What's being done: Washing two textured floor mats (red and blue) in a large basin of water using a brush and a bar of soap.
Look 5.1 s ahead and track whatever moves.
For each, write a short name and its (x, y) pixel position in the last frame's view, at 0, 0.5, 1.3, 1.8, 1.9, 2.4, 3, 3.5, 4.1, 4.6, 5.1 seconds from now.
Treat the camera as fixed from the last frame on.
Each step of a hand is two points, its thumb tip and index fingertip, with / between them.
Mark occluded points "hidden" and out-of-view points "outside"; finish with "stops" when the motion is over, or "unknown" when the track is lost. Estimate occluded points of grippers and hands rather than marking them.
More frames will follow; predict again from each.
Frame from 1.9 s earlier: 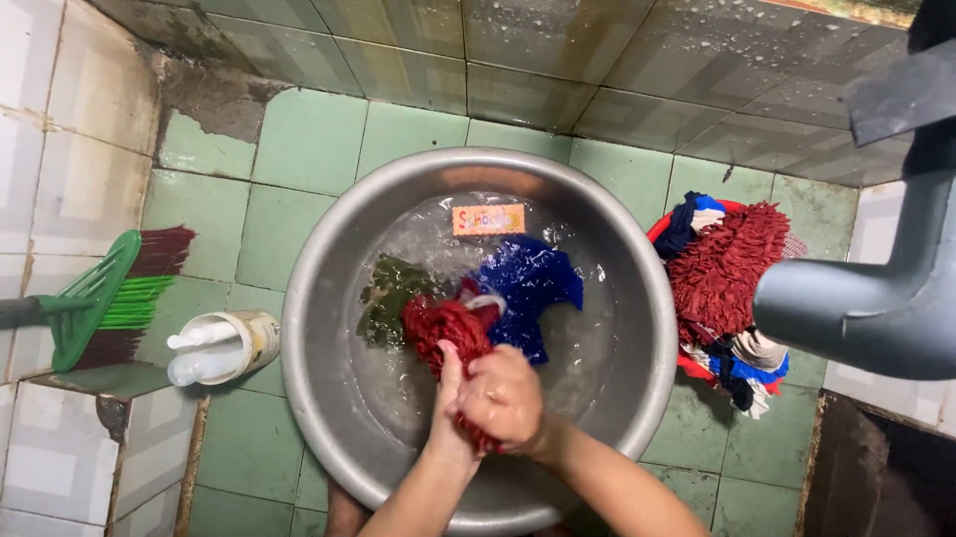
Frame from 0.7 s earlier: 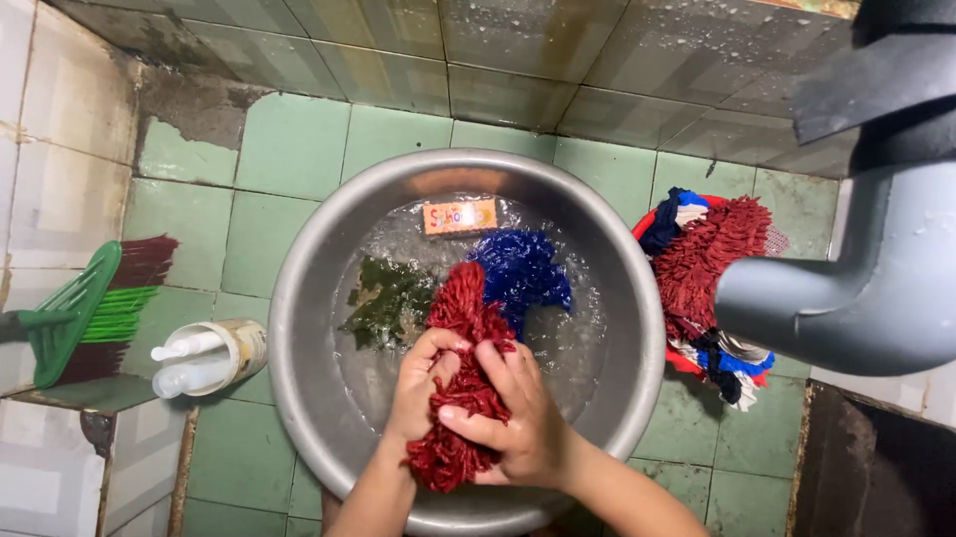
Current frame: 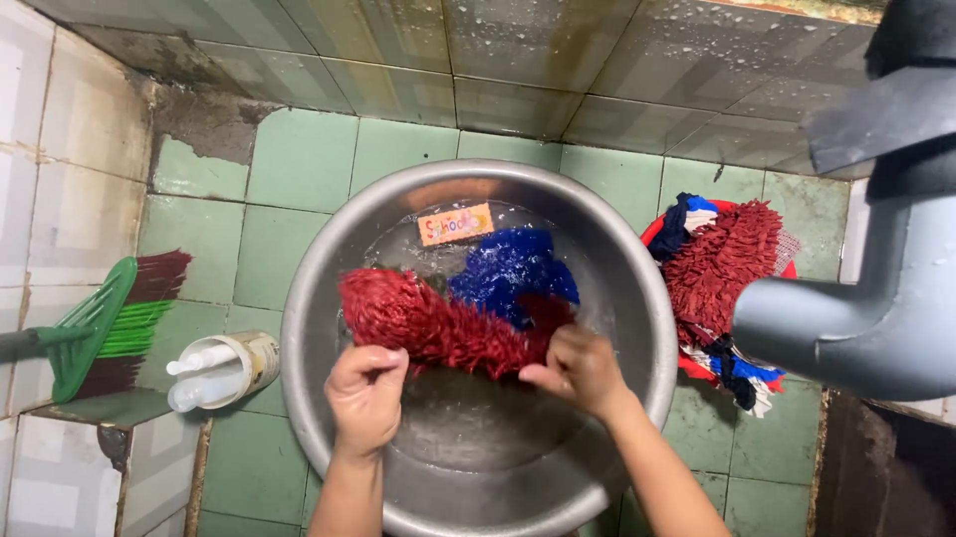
red shaggy mat: (448, 325) (486, 308) (454, 331) (454, 331) (457, 336) (456, 347) (475, 353) (475, 415) (475, 373) (448, 399) (449, 414)
left hand: (403, 361)/(393, 359) (409, 376)/(419, 374) (331, 344)/(325, 342) (483, 379)/(473, 342) (490, 385)/(480, 355) (467, 364)/(493, 362) (463, 375)/(491, 363) (429, 343)/(430, 320) (466, 415)/(467, 386) (379, 372)/(438, 315) (395, 400)/(409, 408)
right hand: (528, 390)/(565, 375) (522, 367)/(525, 342) (568, 324)/(580, 315) (535, 362)/(524, 347) (556, 341)/(546, 330) (493, 424)/(510, 424) (499, 354)/(511, 342) (542, 423)/(533, 397) (498, 360)/(520, 310) (471, 440)/(465, 439) (473, 461)/(488, 377)

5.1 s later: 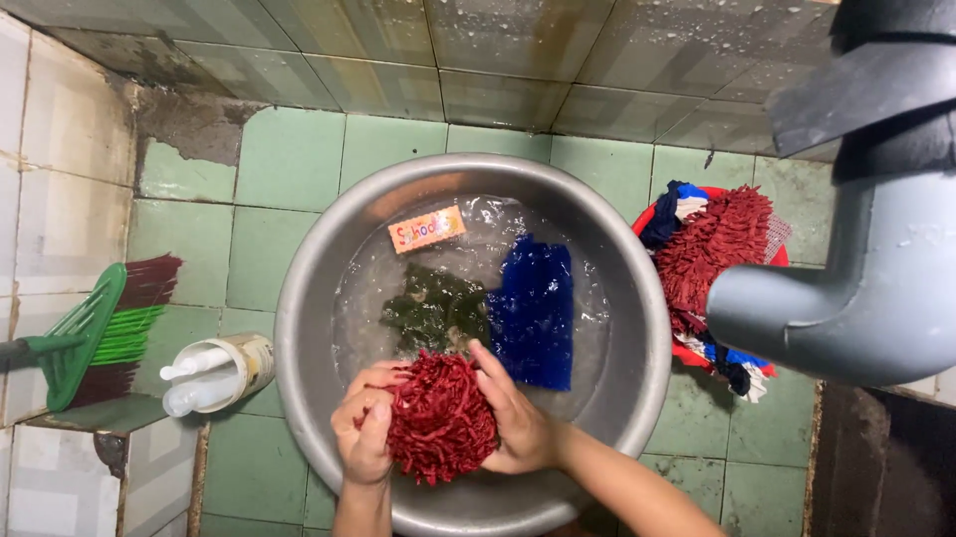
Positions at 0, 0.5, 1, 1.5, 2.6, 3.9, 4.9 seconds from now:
red shaggy mat: (439, 416) (463, 304) (473, 308) (470, 296) (473, 412) (441, 335) (445, 306)
left hand: (385, 404)/(399, 412) (403, 358)/(393, 343) (454, 370)/(442, 341) (463, 378)/(452, 348) (427, 378)/(398, 352) (400, 353)/(388, 331) (442, 366)/(435, 358)
right hand: (465, 462)/(477, 378) (540, 338)/(546, 306) (564, 338)/(550, 311) (559, 323)/(561, 305) (508, 381)/(519, 329) (513, 355)/(527, 329) (547, 342)/(534, 326)

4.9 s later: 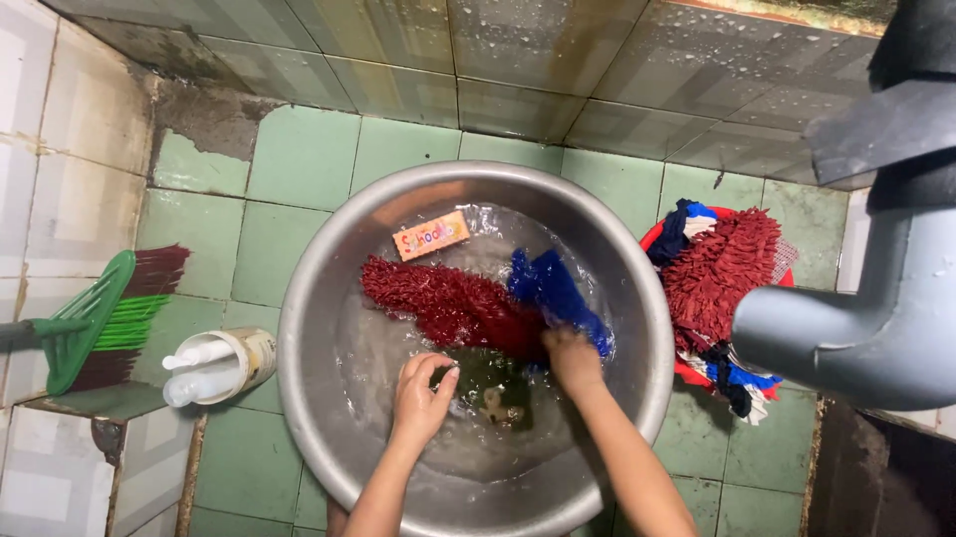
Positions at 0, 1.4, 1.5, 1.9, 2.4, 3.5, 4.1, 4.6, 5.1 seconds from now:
red shaggy mat: (456, 309) (474, 333) (476, 334) (482, 344) (538, 372) (522, 383) (500, 307) (484, 336) (504, 349)
left hand: (453, 370)/(447, 362) (458, 366)/(450, 347) (442, 355)/(436, 344) (461, 387)/(453, 357) (501, 422)/(507, 393) (469, 372)/(478, 352) (459, 347)/(457, 317) (467, 378)/(466, 349) (465, 376)/(463, 364)
right hand: (556, 351)/(544, 334) (546, 371)/(523, 339) (553, 359)/(538, 323) (541, 387)/(524, 349) (519, 371)/(552, 303) (549, 370)/(549, 347) (541, 356)/(545, 305) (515, 364)/(515, 325) (543, 370)/(541, 317)

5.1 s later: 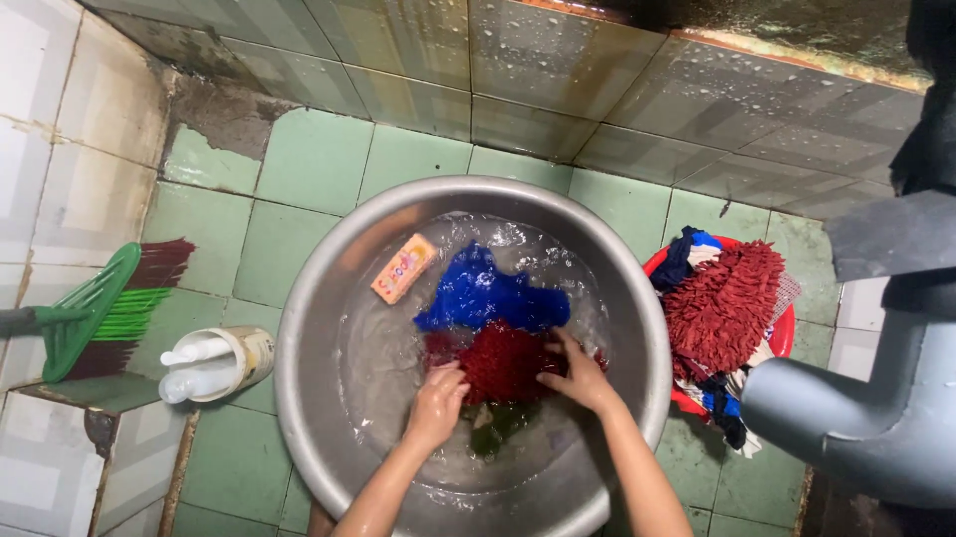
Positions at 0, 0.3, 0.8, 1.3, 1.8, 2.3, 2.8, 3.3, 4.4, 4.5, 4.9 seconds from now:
red shaggy mat: (503, 362) (483, 362) (466, 324) (460, 332) (496, 376) (483, 374) (556, 340) (498, 431) (720, 304) (772, 302) (747, 306)
left hand: (464, 388)/(462, 375) (443, 395)/(451, 382) (438, 363)/(431, 348) (470, 402)/(466, 371) (488, 363)/(431, 336) (420, 390)/(437, 353) (453, 406)/(467, 348) (460, 428)/(491, 358) (462, 366)/(458, 348) (460, 366)/(457, 351) (457, 381)/(451, 369)
right hand: (541, 386)/(543, 333) (540, 375)/(540, 343) (553, 338)/(557, 320) (558, 380)/(554, 355) (542, 437)/(540, 415) (486, 414)/(522, 348) (569, 377)/(574, 365) (539, 446)/(515, 410) (686, 358)/(713, 334) (710, 335)/(741, 322) (703, 342)/(784, 352)

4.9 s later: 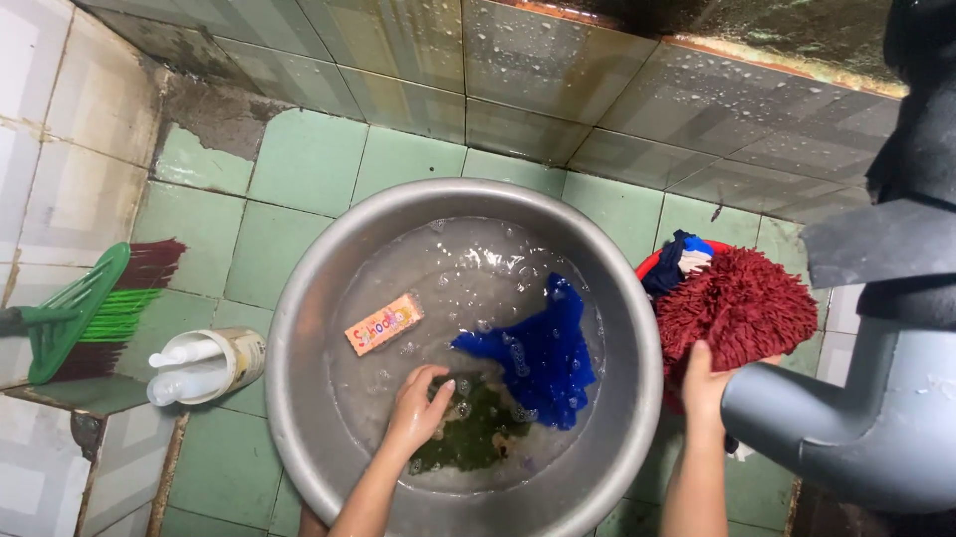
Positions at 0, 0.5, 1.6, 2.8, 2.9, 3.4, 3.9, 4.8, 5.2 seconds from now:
blue cloth: (541, 352) (523, 348) (470, 401) (390, 348) (353, 375) (462, 426) (492, 284) (501, 340) (456, 398)
left hand: (451, 383)/(445, 370) (416, 403)/(412, 391) (440, 363)/(474, 341) (326, 379)/(360, 361) (354, 384)/(385, 367) (442, 459)/(449, 420) (444, 356)/(452, 346) (453, 359)/(455, 352) (421, 345)/(463, 322)
right hand: (696, 344)/(778, 355) (514, 375)/(531, 328) (463, 428)/(477, 385) (567, 355)/(558, 340) (544, 368)/(542, 344) (524, 400)/(514, 370) (544, 349)/(533, 325) (548, 354)/(541, 336) (558, 399)/(540, 370)

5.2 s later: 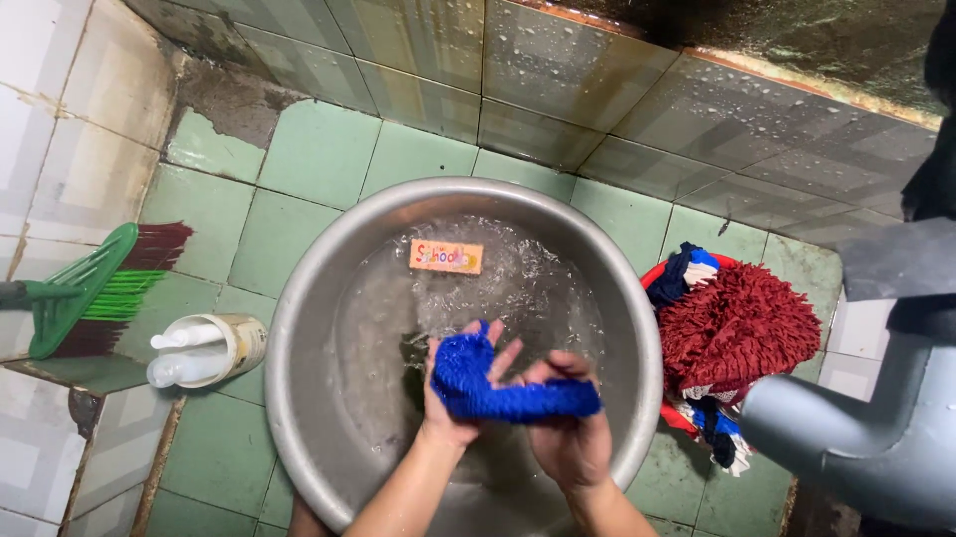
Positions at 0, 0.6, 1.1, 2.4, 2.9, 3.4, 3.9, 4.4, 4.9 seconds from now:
blue cloth: (493, 388) (482, 414) (507, 301) (479, 379) (474, 394) (521, 304) (554, 334) (549, 342) (541, 336)
left hand: (429, 338)/(471, 318) (472, 357)/(481, 387) (435, 317)/(427, 292) (456, 360)/(490, 340) (463, 356)/(477, 382) (404, 310)/(407, 302) (457, 349)/(456, 342) (452, 356)/(453, 350) (451, 361)/(455, 355)
right hand: (568, 399)/(551, 369) (469, 437)/(481, 418) (587, 324)/(585, 298) (441, 446)/(451, 401) (443, 430)/(469, 423) (571, 315)/(584, 304) (538, 364)/(531, 349) (528, 361)/(524, 349) (531, 363)/(525, 344)

